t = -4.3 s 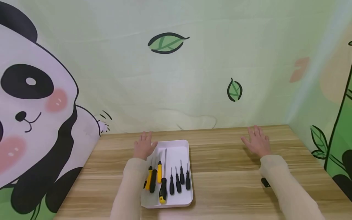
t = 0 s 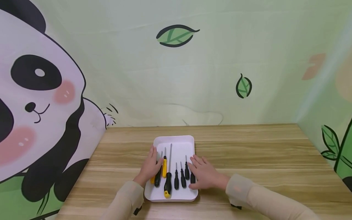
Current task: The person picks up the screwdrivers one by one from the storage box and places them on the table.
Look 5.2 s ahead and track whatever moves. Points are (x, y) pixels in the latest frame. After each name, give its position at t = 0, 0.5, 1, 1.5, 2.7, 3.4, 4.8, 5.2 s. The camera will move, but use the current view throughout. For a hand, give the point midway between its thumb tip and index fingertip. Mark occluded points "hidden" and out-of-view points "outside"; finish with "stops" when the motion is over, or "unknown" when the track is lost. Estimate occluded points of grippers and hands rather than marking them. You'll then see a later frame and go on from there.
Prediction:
small black screwdriver: (193, 176) (193, 176) hidden hidden hidden hidden (189, 183) (189, 183)
right hand: (185, 169) (185, 170) (186, 174) (187, 175) (185, 174) (190, 182) (185, 180) (183, 179)

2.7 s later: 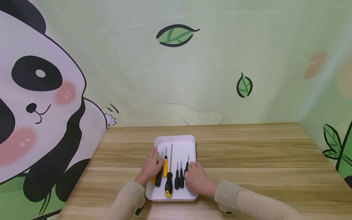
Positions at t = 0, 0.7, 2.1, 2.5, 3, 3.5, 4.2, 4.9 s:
small black screwdriver: hidden hidden (190, 183) (190, 183) hidden hidden (189, 161) (199, 156)
right hand: (186, 174) (191, 182) (186, 179) (184, 179) (185, 175) (184, 172) (187, 165) (195, 154)

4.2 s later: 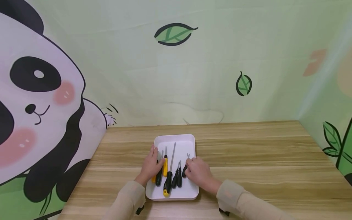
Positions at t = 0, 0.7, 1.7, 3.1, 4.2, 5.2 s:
small black screwdriver: (189, 160) (199, 155) (211, 152) (212, 160) stops
right hand: (186, 164) (194, 153) (204, 149) stops

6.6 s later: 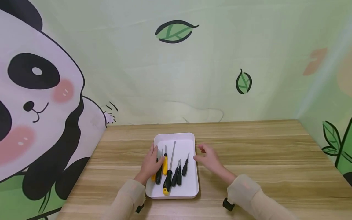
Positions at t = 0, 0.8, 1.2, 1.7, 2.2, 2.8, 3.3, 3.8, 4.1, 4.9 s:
small black screwdriver: (185, 166) (185, 166) (185, 166) (185, 166) hidden hidden (187, 156) stops
right hand: (191, 149) (182, 156) (181, 156) (180, 157) (180, 158) (179, 159) (180, 160) (180, 157) (180, 152) (182, 148)

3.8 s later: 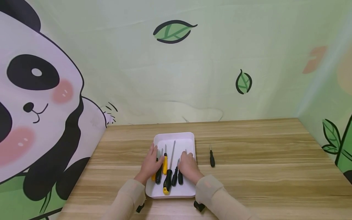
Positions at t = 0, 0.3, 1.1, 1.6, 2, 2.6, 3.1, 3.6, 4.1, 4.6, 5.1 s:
small black screwdriver: (185, 154) (184, 153) (185, 154) (187, 153) (191, 152) (198, 151) (204, 151) (210, 150) (217, 150) (219, 153) (219, 154)
right hand: (180, 156) (180, 152) (181, 147) (184, 146) (187, 144) (194, 144) (200, 144) (205, 143) (211, 144) (213, 146) (213, 148)

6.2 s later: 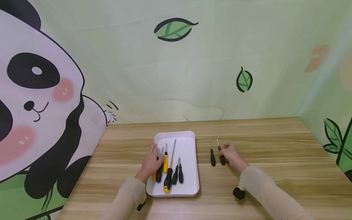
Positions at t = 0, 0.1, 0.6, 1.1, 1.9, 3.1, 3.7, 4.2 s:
right hand: (216, 147) (216, 147) (215, 148) (214, 149) (213, 150) (213, 144) (205, 144) (195, 147)

